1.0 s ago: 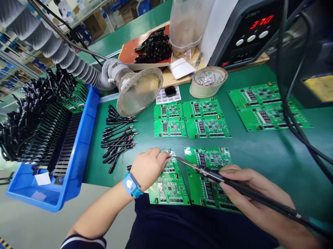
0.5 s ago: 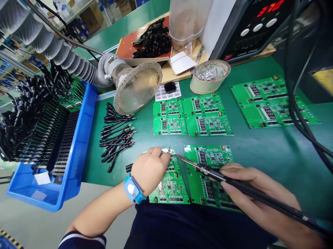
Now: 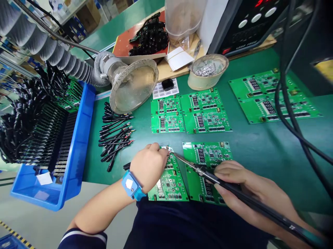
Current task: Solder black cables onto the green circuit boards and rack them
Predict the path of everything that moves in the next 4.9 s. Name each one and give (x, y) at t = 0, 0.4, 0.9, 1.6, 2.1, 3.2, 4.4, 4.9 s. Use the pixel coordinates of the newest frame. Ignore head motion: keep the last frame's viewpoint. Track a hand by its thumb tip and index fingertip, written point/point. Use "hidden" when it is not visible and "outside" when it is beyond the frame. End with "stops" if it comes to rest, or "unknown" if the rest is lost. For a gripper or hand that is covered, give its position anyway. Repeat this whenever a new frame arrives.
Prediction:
soldering iron: (245, 198) (243, 190) (241, 189) (239, 188) (240, 188) (252, 184) (240, 208) (235, 214)
black connector cable: hidden hidden hidden hidden hidden (145, 147) (146, 174) (144, 176)
left hand: (165, 156)/(165, 154) (165, 156)/(166, 153) (168, 155)/(165, 154) (168, 157)/(165, 155) (167, 154)/(167, 145) (158, 148)/(160, 142) (166, 176)/(167, 167) (165, 176)/(167, 168)
right hand: (216, 184)/(218, 181) (220, 182)/(222, 177) (216, 179)/(216, 173) (218, 181)/(219, 175) (217, 180)/(218, 175) (233, 183)/(243, 178) (229, 202)/(229, 202) (228, 207)/(226, 208)

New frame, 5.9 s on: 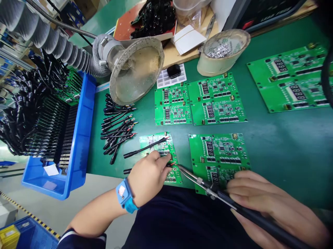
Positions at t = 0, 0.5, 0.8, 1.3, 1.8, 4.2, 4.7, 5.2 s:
soldering iron: (247, 214) (250, 207) (248, 205) (246, 207) (246, 204) hidden hidden (261, 158)
black connector cable: hidden hidden hidden hidden hidden (117, 110) (105, 111) (140, 133)
left hand: (168, 168)/(170, 156) (168, 167)/(171, 155) (168, 167)/(171, 154) (170, 166)/(170, 164) (170, 165)/(168, 164) (120, 117)/(115, 105) (103, 118)/(105, 113) (146, 132)/(148, 121)
right hand: (236, 205)/(236, 206) (239, 198)/(236, 198) (237, 197)/(235, 196) (234, 198)/(233, 197) (236, 199)/(237, 197) unknown

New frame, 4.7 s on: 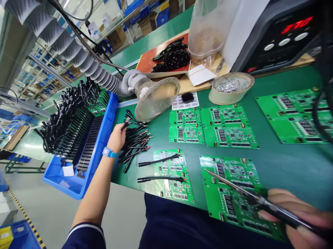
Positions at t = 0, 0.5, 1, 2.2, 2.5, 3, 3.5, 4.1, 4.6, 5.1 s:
soldering iron: hidden (270, 179) (276, 185) (276, 204) (265, 209) (263, 210) (261, 211) (261, 207) (257, 204) (263, 200)
black connector cable: (127, 123) (160, 144) (194, 164) (157, 167) stops
left hand: (125, 129)/(127, 124) (166, 145)/(167, 136) (212, 163)/(210, 156) (172, 169)/(179, 161) (174, 169)/(180, 162) (173, 169)/(180, 161) (174, 169)/(180, 161) (175, 167)/(180, 161) (179, 169)/(184, 164) (181, 169)/(183, 164)

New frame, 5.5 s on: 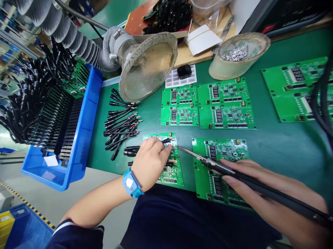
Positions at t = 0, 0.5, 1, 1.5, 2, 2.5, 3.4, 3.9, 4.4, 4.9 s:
soldering iron: (250, 183) (249, 184) (248, 184) (250, 181) (272, 186) (264, 181) (271, 200) (262, 209) (260, 210) (260, 212)
black connector cable: hidden hidden hidden hidden (162, 170) (185, 157) (163, 170) (162, 183) stops
left hand: (167, 152)/(171, 145) (166, 150)/(172, 148) (168, 151)/(172, 146) (167, 151)/(172, 146) (168, 158)/(174, 141) (193, 162)/(201, 148) (179, 170)/(178, 161) (176, 180)/(176, 174) stops
right hand: (229, 173)/(221, 161) (225, 173)/(218, 163) (225, 175)/(218, 164) (230, 174)/(224, 161) (240, 177)/(255, 163) (207, 157)/(219, 136) (234, 185)/(235, 173) (246, 201)/(236, 193) (242, 202)/(234, 194) (252, 209)/(246, 196)

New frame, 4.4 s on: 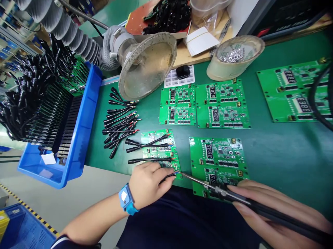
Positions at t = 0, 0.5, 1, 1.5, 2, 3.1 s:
black connector cable: (160, 181) (160, 181) (161, 181) (161, 179) (162, 177) (163, 174)
right hand: (236, 198)/(228, 190) (245, 205)/(239, 192) (238, 200)/(228, 190) (237, 200)/(228, 189) (244, 202)/(238, 188) (238, 199)/(227, 187)

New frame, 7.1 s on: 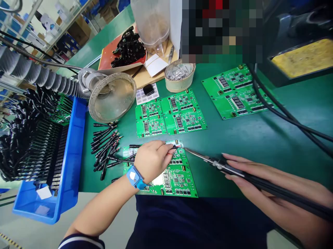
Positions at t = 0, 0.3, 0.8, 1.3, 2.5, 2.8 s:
soldering iron: (255, 181) (252, 181) (248, 184) hidden (250, 184) (253, 181)
right hand: (233, 177)/(227, 165) (230, 177)/(225, 166) (228, 181)/(225, 169) unknown

